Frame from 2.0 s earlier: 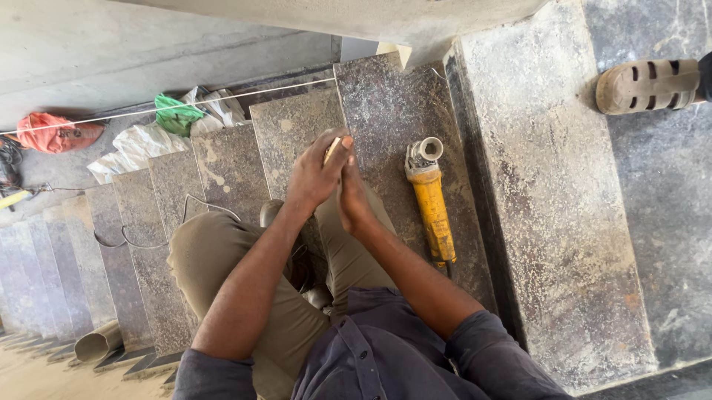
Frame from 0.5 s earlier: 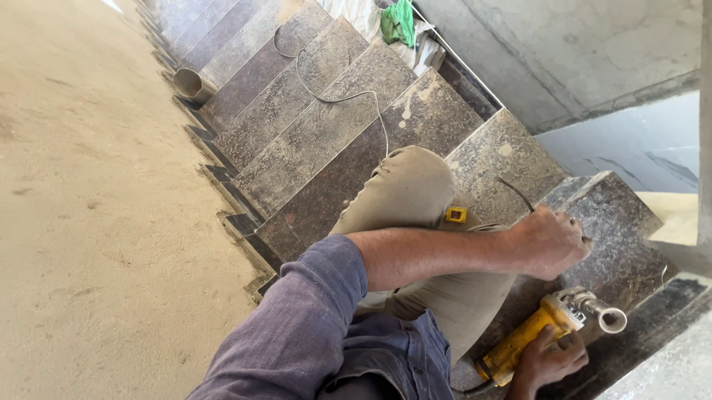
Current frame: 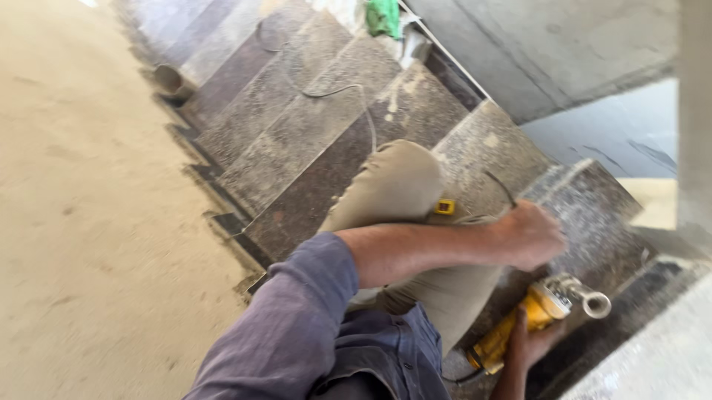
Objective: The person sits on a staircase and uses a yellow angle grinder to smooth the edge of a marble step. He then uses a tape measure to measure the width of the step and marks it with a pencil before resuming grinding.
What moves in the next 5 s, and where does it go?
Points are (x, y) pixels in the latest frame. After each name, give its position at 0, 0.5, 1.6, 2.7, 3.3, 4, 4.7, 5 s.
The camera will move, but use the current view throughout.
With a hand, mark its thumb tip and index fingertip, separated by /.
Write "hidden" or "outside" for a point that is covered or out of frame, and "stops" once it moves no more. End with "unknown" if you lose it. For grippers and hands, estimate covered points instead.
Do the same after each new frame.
yellow angle grinder: (527, 318) (535, 316) (534, 320) (527, 321) (532, 325) (536, 333) (537, 340) (537, 340)
small blue-white tool with thin dark wire: (507, 196) (465, 193) (470, 194) (458, 195) (462, 199) (462, 197) (466, 199) (484, 200)
left hand: (526, 240)/(525, 244) (489, 245)/(486, 236) (484, 258)/(487, 239) (484, 261)/(488, 239) (484, 271)/(493, 239) (479, 272)/(489, 240) (484, 256)/(499, 242) (494, 251)/(507, 249)
right hand: (519, 305)/(567, 314) (524, 306)/(572, 317) (526, 310)/(572, 322) (520, 309)/(562, 324) (522, 310)/(570, 324) (567, 334)/(575, 329) (609, 368)/(617, 371) (568, 358)/(601, 362)

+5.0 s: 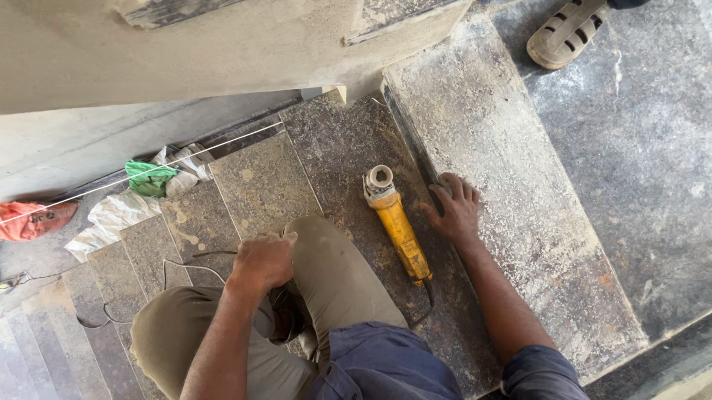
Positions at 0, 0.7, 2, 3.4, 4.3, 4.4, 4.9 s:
small blue-white tool with thin dark wire: (225, 252) (253, 223) (242, 230) (241, 236) (204, 251) stops
left hand: (275, 258)/(292, 238) (307, 250)/(312, 222) (296, 251)/(303, 223) (302, 255)/(298, 231) (257, 259)/(273, 230) (262, 259)/(274, 230) (253, 254)/(272, 229)
right hand: (422, 210)/(433, 186) (421, 211)/(435, 192) (420, 213)/(433, 195) (420, 212)/(435, 195) (472, 64)/(451, 73) (460, 61)/(453, 69) outside

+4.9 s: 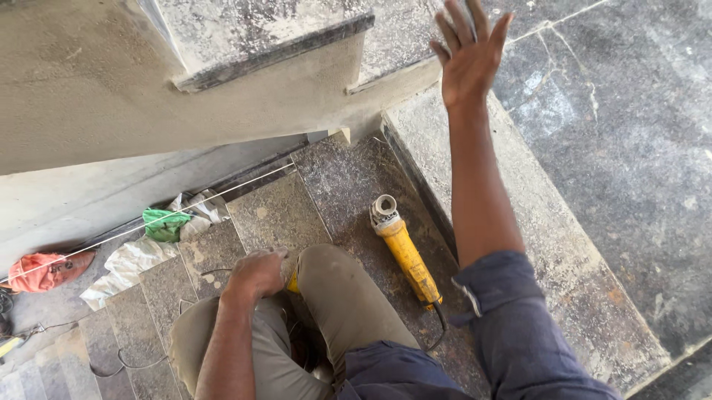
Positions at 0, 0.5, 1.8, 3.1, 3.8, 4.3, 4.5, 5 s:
yellow angle grinder: (405, 252) (405, 252) (400, 242) (403, 249) (396, 237) (394, 229) (392, 222) (401, 208)
left hand: (269, 272)/(286, 249) (280, 278)/(283, 248) (279, 265)/(287, 246) (288, 277)/(282, 247) (286, 271)/(282, 244) (293, 272)/(284, 255) (291, 264)/(284, 247) (275, 250)/(271, 228)
right hand: (509, 24)/(472, 1) (396, 217)/(409, 200) (382, 247)/(402, 211) (398, 216)/(413, 196) (382, 236)/(404, 208) (383, 234)/(404, 204) (379, 229)/(403, 198) (364, 221)/(392, 185)

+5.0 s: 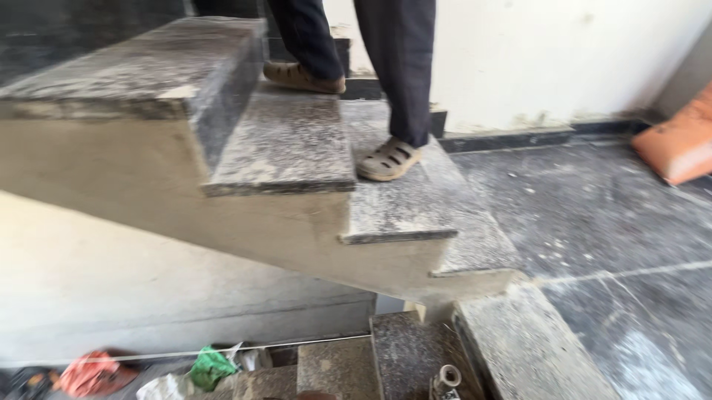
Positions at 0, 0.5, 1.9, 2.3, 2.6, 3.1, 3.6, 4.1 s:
yellow angle grinder: (447, 386) outside (444, 387) (440, 374) (440, 374) (440, 374) (443, 390) (449, 398)
small blue-white tool with thin dark wire: hidden hidden (284, 386) (281, 392) (279, 389) (283, 385) (301, 388) (317, 390)
left hand: (322, 385)/(324, 363) (308, 381)/(312, 355) outside/(336, 388) outside/(334, 389) outside/(333, 390) outside/(335, 390) outside outside/(350, 398)
right hand: (408, 390)/(440, 362) outside/(478, 395) (427, 385)/(459, 357) (405, 368)/(428, 340) (388, 327)/(379, 329) (567, 280)/(571, 268) (442, 385)/(458, 362) outside/(470, 370)

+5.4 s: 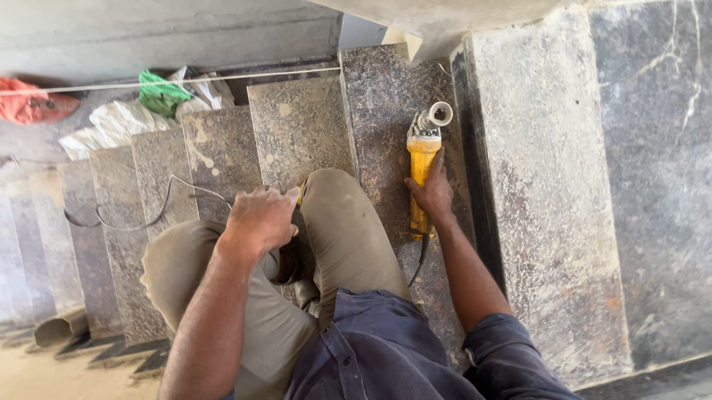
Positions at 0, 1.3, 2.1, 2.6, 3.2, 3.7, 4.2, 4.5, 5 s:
yellow angle grinder: (424, 170) (421, 154) (431, 146) (422, 152) (468, 160) (544, 197) (524, 200) stops
small blue-white tool with thin dark wire: (220, 199) (293, 137) (425, 169) (393, 192) (417, 171) (399, 138) (397, 128) stops
left hand: (298, 231)/(293, 195) (301, 148)/(312, 127) (435, 178)/(433, 171) (407, 203)/(398, 176) (429, 197)/(447, 161) (420, 149)/(421, 143) (416, 136)/(417, 130) stops
right hand: (406, 182)/(448, 148) (407, 168)/(446, 133) (410, 171)/(450, 136) (404, 175)/(439, 144) (468, 163)/(473, 143) (530, 179)/(566, 188) (508, 191)/(543, 200) (506, 192)/(540, 202) (502, 191)/(534, 204)

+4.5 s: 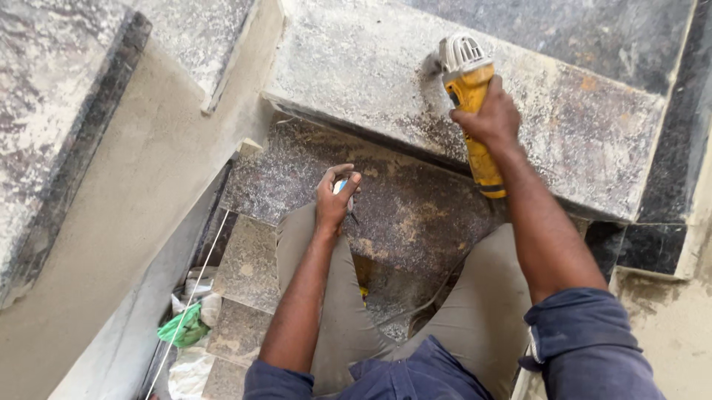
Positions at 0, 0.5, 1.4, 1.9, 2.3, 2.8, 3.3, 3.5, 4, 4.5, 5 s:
yellow angle grinder: (475, 111) (472, 112) (480, 122) (483, 120) (492, 117) (512, 110) (514, 97) (523, 101) (500, 130) stops
small blue-white tool with thin dark wire: (340, 187) (340, 186) (339, 180) (341, 183) (342, 184) (342, 183) (340, 182) (337, 182) (345, 179) (356, 177) (352, 177)
left hand: (357, 175)/(351, 166) (358, 178)/(351, 166) (357, 170)/(350, 159) (358, 173)/(351, 161) (361, 173)/(354, 161) (358, 174)/(351, 162) (358, 173)/(350, 161) (355, 172)/(348, 159) (367, 176)/(358, 162) (376, 173)/(368, 162) (372, 167)/(365, 162)
right hand: (456, 113)/(485, 85) (452, 115)/(483, 91) (462, 120)/(493, 99) (465, 117)/(500, 94) (480, 96)/(500, 82) (502, 86)/(515, 79) (517, 72)/(527, 73) (528, 74)/(531, 80) (413, 339)/(392, 323) outside outside

